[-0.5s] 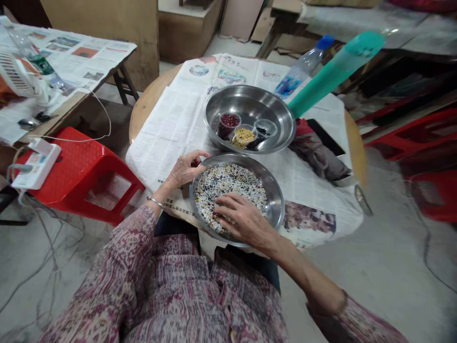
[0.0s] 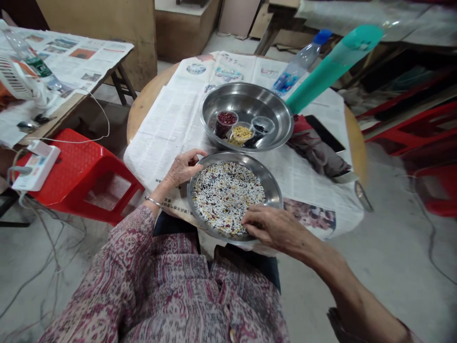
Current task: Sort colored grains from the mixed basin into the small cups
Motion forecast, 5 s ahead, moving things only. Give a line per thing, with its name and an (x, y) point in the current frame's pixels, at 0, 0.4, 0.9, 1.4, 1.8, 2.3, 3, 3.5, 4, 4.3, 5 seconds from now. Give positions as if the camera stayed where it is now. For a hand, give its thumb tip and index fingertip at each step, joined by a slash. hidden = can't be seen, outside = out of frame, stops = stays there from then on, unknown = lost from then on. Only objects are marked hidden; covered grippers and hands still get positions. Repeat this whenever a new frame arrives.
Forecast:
right hand: (247, 224)/(247, 232) (225, 194)/(214, 188) (233, 191)/(224, 191) (225, 205)/(220, 208) (232, 218)/(222, 219) (234, 176)/(230, 168) (220, 214)/(217, 216) (215, 192)/(216, 184) (239, 228)/(235, 234) (233, 204)/(219, 195) (226, 201)/(220, 205)

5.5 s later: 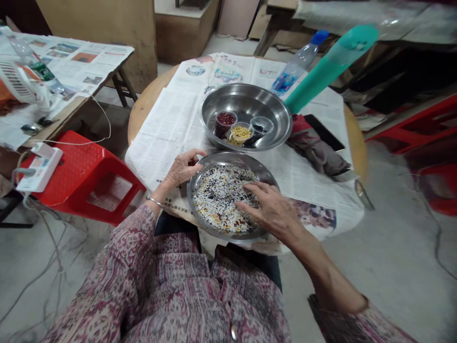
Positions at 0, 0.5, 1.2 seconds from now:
right hand: (241, 200)/(240, 187) (219, 208)/(210, 205) (236, 175)/(231, 170)

